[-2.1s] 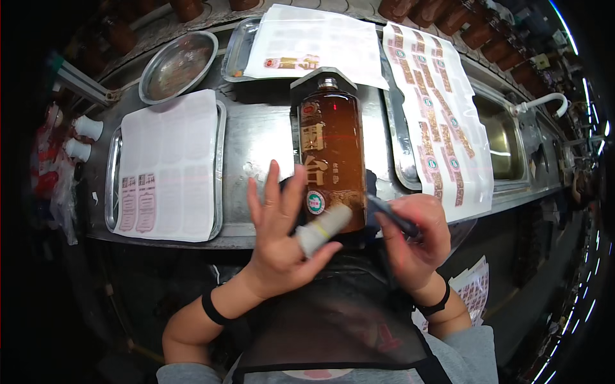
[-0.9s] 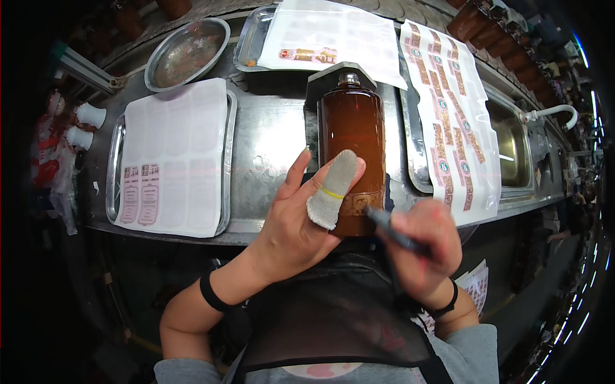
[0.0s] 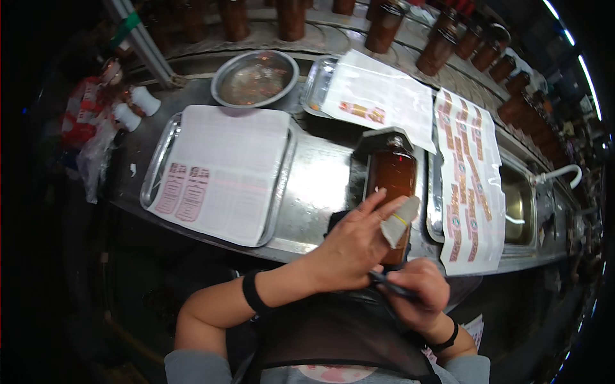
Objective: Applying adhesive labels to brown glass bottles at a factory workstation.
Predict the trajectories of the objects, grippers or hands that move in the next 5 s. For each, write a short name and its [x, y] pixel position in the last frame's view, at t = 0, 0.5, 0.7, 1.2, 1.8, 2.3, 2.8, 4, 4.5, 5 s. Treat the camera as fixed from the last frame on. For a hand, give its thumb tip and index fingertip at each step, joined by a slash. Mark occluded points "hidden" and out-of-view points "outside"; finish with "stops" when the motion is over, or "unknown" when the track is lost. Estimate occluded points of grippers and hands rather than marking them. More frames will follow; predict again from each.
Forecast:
dark blue squeegee card: [392, 285] [434, 254] [428, 253] [427, 258] [422, 255] [432, 255] [442, 255] hidden hidden hidden
pink decal label with gold text block: [193, 194] [193, 194] [193, 198] [204, 141] [189, 122] [319, 234] [398, 206] [394, 201] stops
left hand: [381, 262]/[416, 214] [303, 212]/[305, 182] [199, 173]/[192, 152] [197, 125]/[187, 103] [174, 113]/[173, 110] [284, 226]/[299, 187] [395, 172]/[403, 137] [381, 234]/[391, 164] [366, 215]/[347, 156] [366, 217]/[364, 156]
right hand: [385, 289]/[394, 279] [445, 245]/[448, 230] [437, 242]/[439, 227] [435, 248]/[440, 234] [430, 244]/[431, 234] [389, 261]/[410, 209] [410, 259]/[420, 219] [394, 226]/[408, 170] [407, 218]/[417, 173] [402, 225]/[412, 177]

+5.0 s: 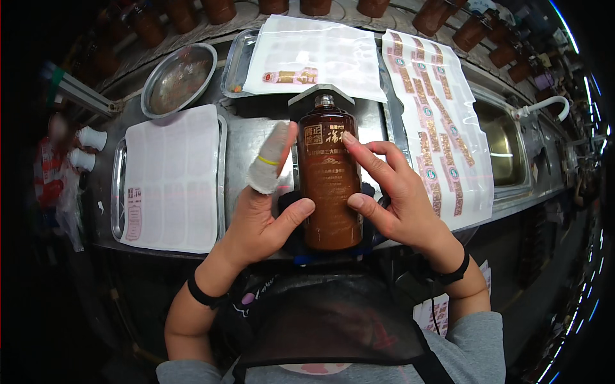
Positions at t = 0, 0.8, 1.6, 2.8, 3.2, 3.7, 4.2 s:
left hand: [307, 198]/[285, 130] [318, 205]/[312, 142] [301, 190]/[286, 129] [323, 213]/[314, 148] [323, 212]/[314, 146] [305, 208]/[276, 137] [320, 214]/[312, 151]
right hand: [353, 199]/[350, 140] [345, 206]/[342, 144] [370, 178]/[366, 133] [349, 206]/[345, 147] [347, 205]/[345, 143] [368, 187]/[370, 136] [350, 211]/[347, 153]

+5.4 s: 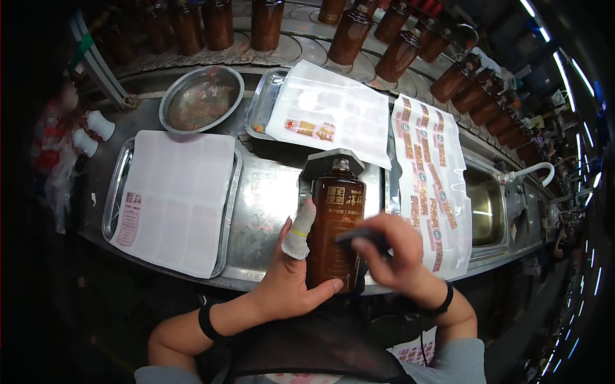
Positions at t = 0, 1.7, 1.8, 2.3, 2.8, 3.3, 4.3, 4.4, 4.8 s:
dark blue squeegee card: [363, 239] [352, 278] [351, 296] [371, 220] [379, 203] [381, 190] [384, 167] [369, 181] [403, 247]
pink decal label with gold text block: [339, 233] [344, 228] [346, 231] [335, 228] [342, 230] [345, 236] [345, 236] [344, 236] [340, 218]
left hand: [338, 285]/[310, 205] [337, 293]/[329, 215] [338, 289]/[331, 215] [326, 285]/[318, 208] [318, 223]/[315, 183] [289, 234]/[280, 190] [312, 168]/[309, 161] [334, 157]/[329, 150] [346, 150]/[331, 144]
right hand: [361, 234]/[367, 218] [364, 231]/[369, 226] [363, 247]/[366, 243] [364, 226]/[370, 215] [368, 206]/[378, 198] [330, 183]/[334, 175] [373, 171]/[383, 161] [365, 187]/[373, 169] [376, 254]/[384, 219]

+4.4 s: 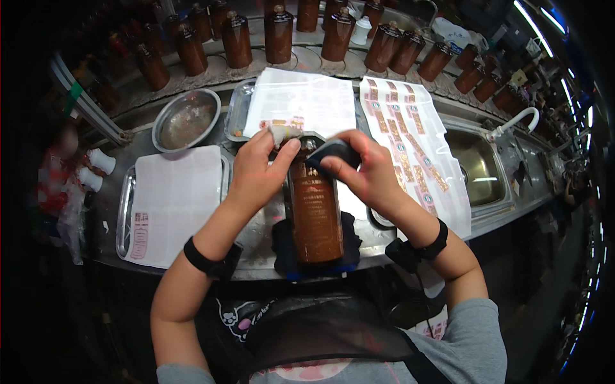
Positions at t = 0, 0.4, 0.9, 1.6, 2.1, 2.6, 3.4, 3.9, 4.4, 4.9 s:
brown glass bottle: [314, 204] [314, 198] [300, 272] outside outside outside hidden hidden hidden hidden
brown glass bottle: hidden hidden hidden hidden hidden hidden [214, 40] [253, 38] [245, 50] [324, 214]
dark blue squeegee card: [332, 155] [385, 212] hidden hidden hidden hidden hidden hidden hidden hidden
pink decal label with gold text block: [316, 204] [317, 195] [305, 263] hidden hidden hidden hidden hidden hidden hidden
left hand: [296, 140]/[294, 136] [311, 135]/[301, 134] [261, 203]/[261, 196] outside outside [194, 373]/[190, 375] [198, 117]/[173, 100] [267, 23]/[232, 10] [216, 18]/[203, 18] [336, 195]/[308, 185]
right hand: [330, 160]/[334, 143] [358, 223]/[361, 190] [334, 313]/[325, 232] [230, 311]/[203, 288] [206, 326]/[190, 298] [261, 296]/[227, 277] [347, 257]/[341, 231] [393, 224]/[394, 202] [362, 225]/[362, 191] [343, 267]/[346, 212]

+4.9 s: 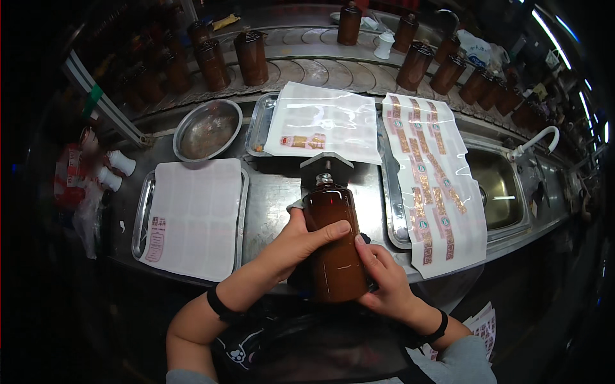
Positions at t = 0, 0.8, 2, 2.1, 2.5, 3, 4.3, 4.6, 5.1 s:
brown glass bottle: [333, 240] [327, 223] [324, 225] [327, 225] [326, 224] [326, 226] [327, 228] [327, 224] [322, 224]
decal label with large gold characters and red emblem: [303, 141] [303, 141] [339, 124] [342, 124] [343, 109] [337, 106] [339, 102] [342, 101] [324, 112]
left hand: [348, 221]/[323, 206] [341, 239]/[317, 198] [338, 243]/[319, 206] [340, 241]/[321, 206] [341, 241]/[319, 207] [340, 240]/[316, 209] [339, 243]/[321, 207] [339, 239]/[321, 207] [335, 237]/[318, 207]
right hand: [351, 288]/[357, 237] [351, 285]/[354, 224] [339, 108]/[344, 88] [343, 110]/[344, 92] [339, 98]/[340, 92] [334, 99]/[338, 94] [337, 98]/[337, 93] [338, 93]/[343, 90] [329, 93]/[333, 92]

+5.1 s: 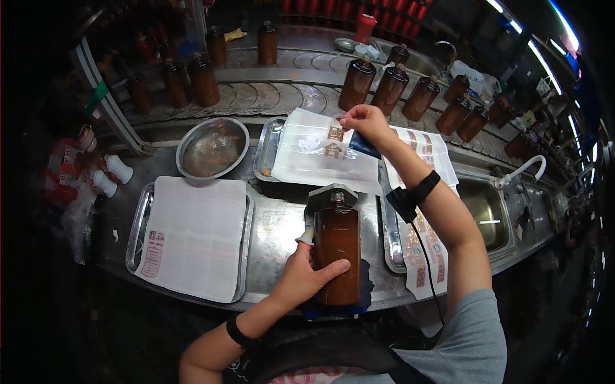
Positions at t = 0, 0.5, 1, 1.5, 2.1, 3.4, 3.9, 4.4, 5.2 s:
dark blue squeegee card: [364, 145] [347, 150] [409, 234] [389, 256] [377, 262] hidden hidden [372, 260] [375, 258]
decal label with large gold characters and red emblem: [334, 141] [327, 147] [377, 193] [345, 245] stops
left hand: [346, 263]/[327, 233] [349, 264]/[330, 234] [341, 261]/[329, 227] [327, 244]/[327, 222] [340, 258]/[323, 223] unknown
right hand: [341, 122]/[344, 122] [326, 134]/[333, 132] [395, 194]/[400, 192] [358, 222]/[362, 221] [358, 230]/[356, 207] [350, 268]/[348, 226] [349, 267]/[347, 223] [346, 223]/[360, 210] [357, 215]/[358, 207]

